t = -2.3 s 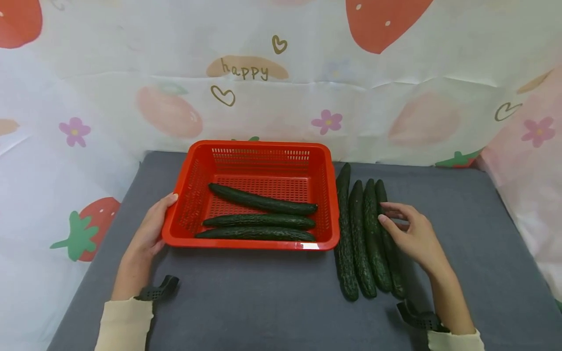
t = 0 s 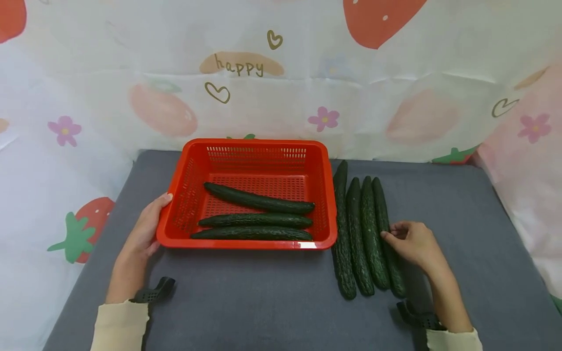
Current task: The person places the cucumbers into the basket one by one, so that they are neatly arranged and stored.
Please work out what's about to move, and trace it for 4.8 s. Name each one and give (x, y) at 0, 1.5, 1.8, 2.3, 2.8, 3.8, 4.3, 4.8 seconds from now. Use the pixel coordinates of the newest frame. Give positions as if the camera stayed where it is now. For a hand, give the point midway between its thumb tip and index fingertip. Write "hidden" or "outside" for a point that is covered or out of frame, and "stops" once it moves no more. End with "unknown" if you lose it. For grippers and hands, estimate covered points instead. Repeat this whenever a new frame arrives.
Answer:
dark green cucumber: (387, 237) (393, 237) (395, 237) (398, 239) (409, 239) (412, 238) (392, 210) (359, 190)
right hand: (376, 227) (381, 231) (382, 229) (385, 229) (394, 232) (398, 231) (380, 208) (352, 194)

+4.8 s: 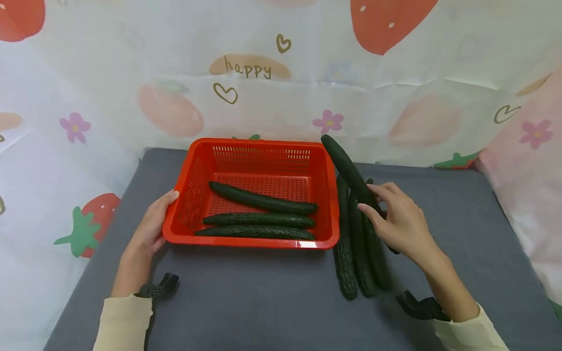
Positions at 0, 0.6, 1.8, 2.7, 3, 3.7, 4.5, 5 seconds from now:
dark green cucumber: (362, 192) (321, 177) (255, 190) (262, 207) stops
right hand: (355, 196) (318, 185) (259, 192) (279, 186) (301, 188) (329, 190) (358, 199) (365, 208)

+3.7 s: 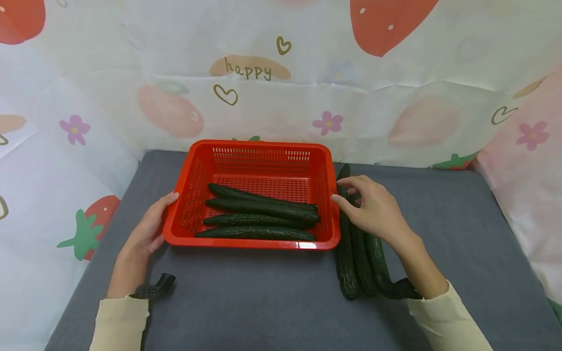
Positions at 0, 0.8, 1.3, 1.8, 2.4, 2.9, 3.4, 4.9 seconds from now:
dark green cucumber: (374, 239) (374, 239) (374, 239) (374, 239) (375, 237) (373, 236) (376, 237) (382, 219)
right hand: (329, 191) (357, 199) (365, 209) (363, 217) (361, 225) (362, 227) (364, 227) (369, 215)

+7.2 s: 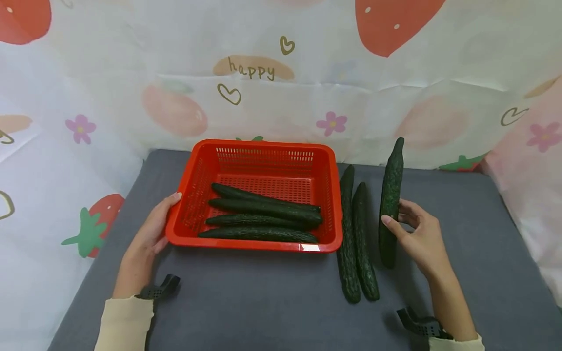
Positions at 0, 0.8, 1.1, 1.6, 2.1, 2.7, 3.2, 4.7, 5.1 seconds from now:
dark green cucumber: (390, 202) (396, 198) (395, 198) (393, 196) (386, 197) (384, 194) (387, 195) (384, 193) (377, 194)

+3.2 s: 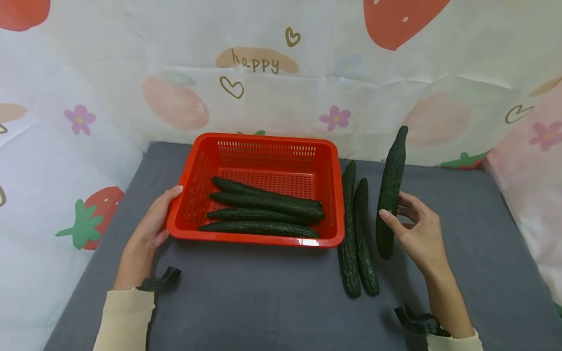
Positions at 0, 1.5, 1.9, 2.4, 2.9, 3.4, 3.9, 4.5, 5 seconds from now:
dark green cucumber: (390, 191) (386, 190) (380, 191) (372, 186) (367, 179) (348, 171) (321, 160) (274, 157) (271, 185)
right hand: (379, 200) (376, 198) (371, 200) (363, 196) (357, 188) (340, 179) (317, 170) (277, 165) (279, 160)

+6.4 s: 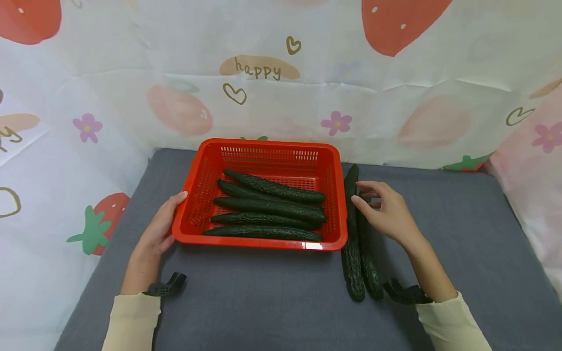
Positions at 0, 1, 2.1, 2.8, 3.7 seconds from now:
dark green cucumber: (365, 242) (365, 242) (370, 244) (372, 246) (387, 249)
right hand: (347, 191) (357, 220) (360, 226) (358, 228) (371, 234)

